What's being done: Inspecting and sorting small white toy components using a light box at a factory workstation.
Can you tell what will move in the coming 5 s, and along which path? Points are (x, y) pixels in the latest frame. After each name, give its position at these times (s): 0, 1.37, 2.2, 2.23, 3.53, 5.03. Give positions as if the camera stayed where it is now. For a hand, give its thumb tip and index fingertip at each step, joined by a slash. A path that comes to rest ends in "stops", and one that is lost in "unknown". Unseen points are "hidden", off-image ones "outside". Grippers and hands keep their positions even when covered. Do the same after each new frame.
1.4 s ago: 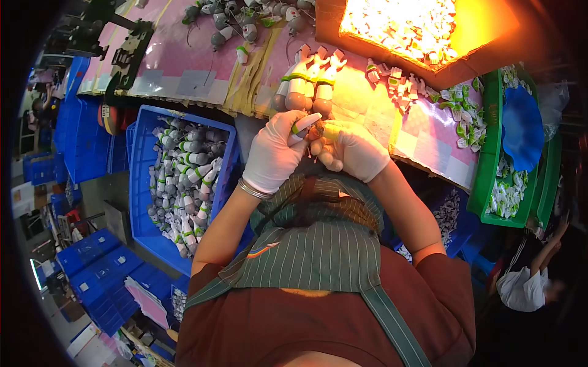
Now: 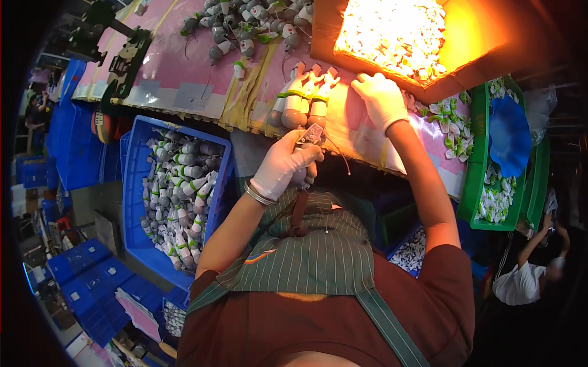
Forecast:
yellow-handled hook tool: hidden (334, 129) hidden hidden (323, 145) hidden
grey and white toy figure with green collar: (307, 149) (308, 139) (309, 152) (310, 151) (298, 135) (295, 184)
white toy leg piece: hidden (335, 112) (333, 116) (335, 115) (311, 97) (322, 152)
left hand: (318, 146)/(316, 140) (322, 144)/(317, 126) (322, 152)/(321, 147) (323, 152)/(322, 146) (312, 148)/(303, 125) (315, 157)/(315, 174)
right hand: (364, 92)/(361, 88) (324, 121)/(327, 107) (335, 152)/(326, 145) (335, 152)/(327, 144) (320, 138)/(322, 127) (327, 149)/(319, 140)

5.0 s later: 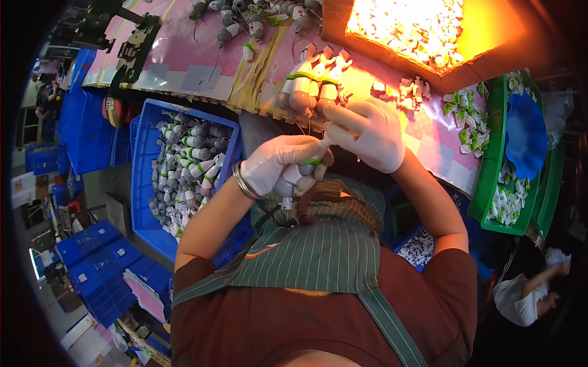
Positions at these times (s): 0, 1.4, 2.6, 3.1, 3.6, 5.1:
yellow-handled hook tool: hidden (332, 95) (238, 165) (327, 142) (319, 126) (326, 124)
grey and white toy figure with green collar: (301, 170) (305, 98) hidden hidden hidden hidden
grey and white toy figure with green collar: hidden hidden hidden hidden (250, 84) (294, 129)
left hand: (323, 142)/(323, 160) (321, 68)/(323, 86) (179, 166)/(163, 165) (237, 31)/(234, 31) (259, 94)/(258, 86) (304, 139)/(296, 115)
right hand: (337, 135)/(329, 125) (319, 89)/(326, 69) (234, 163)/(220, 146) (320, 137)/(315, 126) (309, 122)/(303, 114) (319, 122)/(313, 114)

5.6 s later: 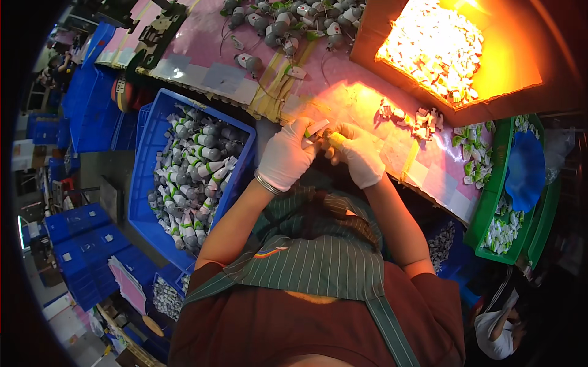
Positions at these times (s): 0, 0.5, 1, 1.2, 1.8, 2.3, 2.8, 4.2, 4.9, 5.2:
yellow-handled hook tool: (336, 139) (331, 137) (338, 146) (363, 135) (357, 137) (352, 138) (348, 134) (423, 143) (361, 151) (333, 143)
grey and white toy figure with green collar: (311, 135) (309, 142) (320, 146) (317, 146) (319, 147) (318, 147) (328, 139) (323, 131) (328, 131) (314, 129)
white toy leg piece: (386, 110) (386, 110) (386, 110) (386, 110) (369, 116) (359, 119) (349, 118) (341, 108) (344, 101) (328, 100)
left hand: (321, 143)/(316, 125) (323, 149)/(318, 138) (328, 160)/(325, 136) (330, 154)/(327, 146) (330, 144)/(330, 141) (331, 148)/(329, 141) (341, 146)/(337, 133) (334, 140)/(327, 135) (338, 135)/(334, 126) (326, 135)/(321, 122)
right hand: (328, 133)/(324, 138) (329, 131)/(326, 120) (335, 141)/(333, 132) (360, 131)/(357, 119) (381, 117)/(374, 108) (352, 124)/(350, 118) (339, 122)/(338, 116) (423, 140)/(427, 130) (354, 138)/(357, 127) (332, 135)/(335, 121)

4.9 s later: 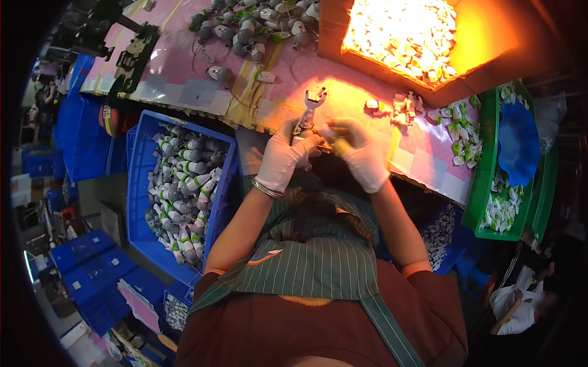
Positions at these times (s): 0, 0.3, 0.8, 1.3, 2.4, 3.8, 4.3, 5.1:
yellow-handled hook tool: (340, 146) (310, 143) (314, 137) hidden (325, 116) (318, 125) (316, 137) (313, 137)
grey and white toy figure with green collar: (302, 131) (288, 131) (293, 131) (293, 147) (307, 131) (308, 99) stops
grey and white toy figure with green collar: (220, 73) (220, 73) (220, 73) (220, 73) (220, 73) (283, 140) (285, 147) (286, 139)
white toy leg piece: (314, 99) (299, 100) (314, 103) (312, 128) (319, 109) (313, 76) stops
left hand: (313, 134)/(309, 125) (301, 135)/(295, 123) (308, 146)/(303, 119) (305, 153)/(299, 139) (313, 127)/(311, 131) (292, 148)/(289, 137) (297, 160)/(293, 139) (293, 147)/(295, 125)
right hand: (331, 134)/(333, 123) (309, 134)/(308, 120) (303, 132)/(304, 117) (332, 116)/(317, 134) (318, 111)/(315, 112) (309, 117)/(300, 119) (305, 130)/(299, 125) (304, 133)/(299, 136)

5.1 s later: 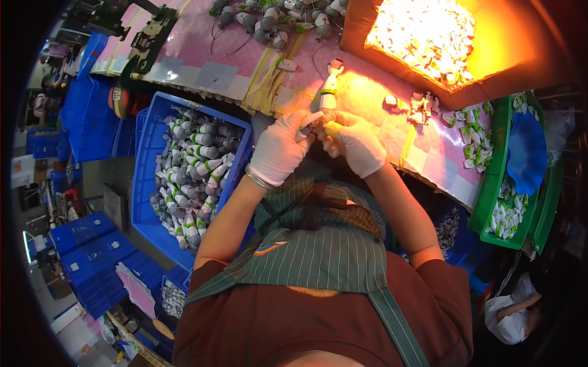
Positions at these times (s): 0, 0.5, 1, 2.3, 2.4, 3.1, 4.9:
yellow-handled hook tool: (332, 128) (328, 128) hidden (362, 129) (370, 126) (359, 130) hidden
grey and white toy figure with green collar: (307, 127) (310, 129) (326, 132) (340, 124) (339, 122) (333, 111) (308, 165)
white toy leg piece: (390, 102) (390, 102) hidden (358, 101) (355, 97) (349, 78) hidden
left hand: (311, 136)/(314, 115) (322, 141)/(317, 130) (337, 142)/(333, 130) (346, 137)/(341, 120) (343, 136)/(337, 119) (345, 123)/(337, 105) (327, 150)/(325, 162)
right hand: (323, 123)/(318, 126) (327, 119)/(325, 109) (373, 118)/(372, 102) (359, 115)/(359, 104) (370, 115)/(371, 104) (352, 123)/(351, 106) (346, 151)/(343, 143)

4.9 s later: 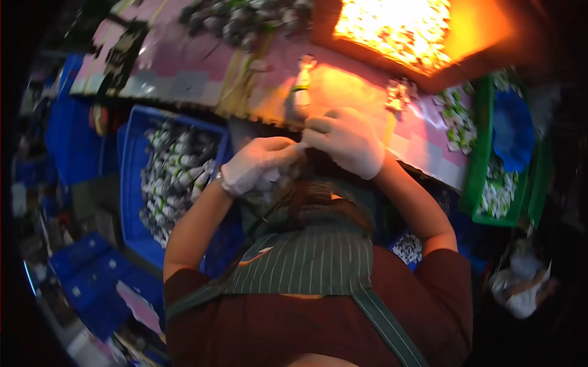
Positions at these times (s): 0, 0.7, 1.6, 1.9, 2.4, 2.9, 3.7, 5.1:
yellow-handled hook tool: hidden (336, 120) (332, 121) (317, 113) (321, 122) (318, 127) (307, 123) (334, 122)
grey and white toy figure with green collar: (280, 167) (270, 78) (290, 83) stops
grey and white toy figure with green collar: hidden hidden (225, 35) (244, 80) (282, 125) (285, 135) (287, 128) (298, 136)
white toy leg piece: hidden (286, 53) (302, 57) stops
left hand: (300, 149)/(301, 160) (292, 82)/(280, 77) (227, 21)/(224, 23) (253, 80)/(257, 73) (295, 134)/(286, 112) (298, 145)/(292, 132) (302, 136)/(296, 128) (311, 140)/(308, 130)
right hand: (321, 146)/(316, 139) (328, 115)/(329, 93) (325, 114)/(328, 97) (309, 103)/(304, 92) (310, 117)/(302, 113) (307, 121)/(299, 114) (303, 115)/(301, 107) (322, 114)/(319, 101)

